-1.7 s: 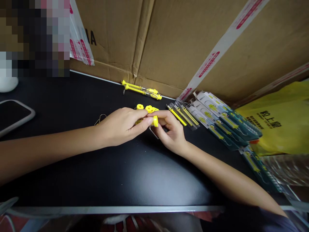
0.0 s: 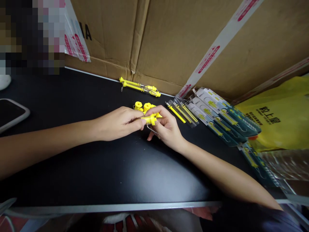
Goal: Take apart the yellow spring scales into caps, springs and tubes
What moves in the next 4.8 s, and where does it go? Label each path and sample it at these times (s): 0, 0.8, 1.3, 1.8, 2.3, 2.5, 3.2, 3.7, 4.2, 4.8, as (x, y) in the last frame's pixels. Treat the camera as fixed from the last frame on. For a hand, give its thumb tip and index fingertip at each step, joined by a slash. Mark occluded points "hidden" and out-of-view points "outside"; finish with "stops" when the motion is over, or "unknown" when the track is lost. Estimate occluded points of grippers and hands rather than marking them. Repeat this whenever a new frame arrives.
yellow end cap with wire loop: (153, 119) (148, 115) (149, 117) (148, 117) (150, 126) (150, 125) (152, 124) (147, 115) (146, 110) (147, 113)
clear plastic scale tube: hidden hidden hidden hidden (135, 125) (136, 125) (136, 123) hidden hidden (132, 114)
left hand: (147, 122)/(139, 131) (146, 118)/(141, 122) (145, 119)/(143, 121) (144, 120)/(141, 123) (149, 130)/(137, 131) (148, 129)/(140, 127) (152, 128)/(141, 131) (147, 119)/(137, 124) (144, 110)/(136, 117) (144, 115)/(136, 119)
right hand: (152, 119)/(148, 116) (148, 126)/(147, 127) (147, 127)/(147, 129) (152, 126)/(152, 127) (149, 124)/(147, 122) (149, 123)/(146, 123) (151, 122)/(149, 121) (151, 116)/(150, 114) (148, 122)/(146, 118) (151, 121)/(150, 120)

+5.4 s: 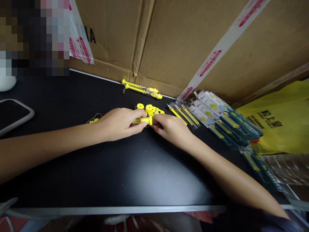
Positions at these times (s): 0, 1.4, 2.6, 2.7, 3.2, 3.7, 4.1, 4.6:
yellow end cap with wire loop: (149, 121) (149, 127) (153, 116) (154, 115) (156, 118) (154, 132) (151, 133) (152, 131)
clear plastic scale tube: (136, 121) hidden (136, 123) (136, 124) (137, 126) (138, 128) (138, 128) (102, 121)
left hand: (145, 124)/(142, 122) (141, 129)/(146, 122) (140, 125)/(139, 120) (140, 126)/(140, 121) (141, 129)/(140, 124) (139, 129)/(138, 125) (139, 129)/(138, 125) (141, 131)/(144, 129)
right hand: (155, 126)/(155, 127) (149, 132)/(150, 126) (156, 119)/(156, 118) (157, 116)/(156, 118) (159, 118)/(155, 119) (156, 136)/(154, 134) (154, 136)/(152, 133) (154, 137)/(151, 132)

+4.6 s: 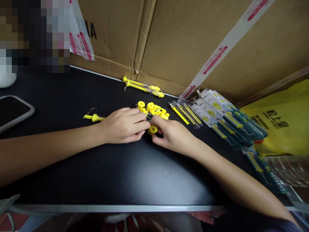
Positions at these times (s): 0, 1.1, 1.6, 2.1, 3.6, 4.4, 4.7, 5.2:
yellow end cap with wire loop: (153, 130) (155, 121) (157, 122) (155, 124) (161, 126) (160, 122) (157, 123) (153, 125)
clear plastic scale tube: (102, 119) (120, 123) stops
yellow scale rod with spring and hook: (100, 119) (109, 122) stops
left hand: (142, 129)/(145, 127) (149, 154)/(144, 150) (149, 152)/(141, 148) (149, 157)/(143, 152) (149, 161)/(140, 152) (152, 161)/(144, 155) (151, 160)/(144, 153) (150, 161)/(142, 153)
right hand: (155, 135)/(153, 131) (156, 118)/(157, 118) (153, 127)/(155, 123) (153, 117)/(157, 122) (160, 130)/(162, 126) (159, 115)/(165, 119) (155, 116)/(161, 120) (151, 120)/(157, 121)

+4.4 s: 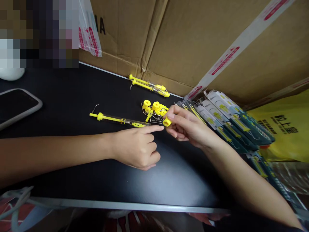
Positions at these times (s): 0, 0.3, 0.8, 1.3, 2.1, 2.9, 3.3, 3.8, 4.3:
yellow end cap with wire loop: (167, 122) (163, 123) (159, 124) (160, 122) (163, 119) (169, 119) (169, 116) (166, 119) (172, 113)
left hand: (157, 161)/(148, 154) (156, 159)/(149, 152) (154, 160)/(147, 151) (158, 155)/(147, 148) (155, 125)/(155, 121) (157, 124)/(156, 116) (159, 126)/(158, 122) (158, 126)/(158, 125) (151, 126)/(165, 117)
right hand: (167, 115)/(172, 119) (163, 116)/(168, 119) (158, 119)/(163, 120) (160, 116)/(165, 119) (164, 116)/(168, 115) (162, 122)/(172, 114) (168, 114)/(168, 111) (165, 116)/(167, 114) (172, 109)/(173, 108)

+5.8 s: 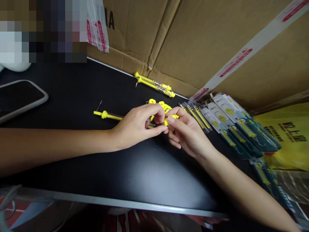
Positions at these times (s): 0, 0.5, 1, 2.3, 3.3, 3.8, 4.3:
yellow end cap with wire loop: (168, 121) (168, 120) (175, 112) hidden (177, 117) stops
clear plastic scale tube: (116, 117) (116, 117) (116, 117) hidden (166, 125) stops
yellow scale rod with spring and hook: (115, 117) (115, 117) (115, 117) hidden (161, 125) stops
left hand: (164, 128)/(162, 124) (161, 126)/(161, 123) (145, 107)/(145, 106) (151, 133)/(148, 124) (155, 128)/(154, 124) (156, 128)/(158, 122) (156, 128)/(158, 122)
right hand: (168, 118)/(170, 117) (169, 117)/(171, 116) (175, 110)/(176, 109) (158, 129)/(157, 123) (190, 130)/(188, 125) stops

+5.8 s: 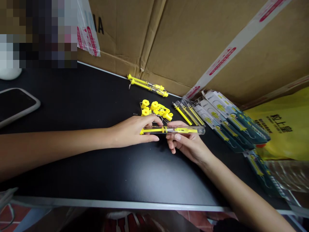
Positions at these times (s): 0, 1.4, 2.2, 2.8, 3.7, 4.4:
clear plastic scale tube: (177, 130) (199, 107) (200, 115) stops
yellow scale rod with spring and hook: (155, 130) (153, 127) (153, 128) (152, 129) (157, 135) (158, 137)
left hand: (158, 138)/(162, 127) (154, 130)/(158, 126) (154, 130)/(158, 127) (151, 130)/(156, 127) (157, 138)/(155, 136) (156, 139)/(157, 138)
right hand: (175, 136)/(169, 124) (203, 114)/(203, 104) (182, 127)/(177, 118) (170, 134)/(167, 137) (165, 142)/(162, 137) (166, 141)/(162, 146)

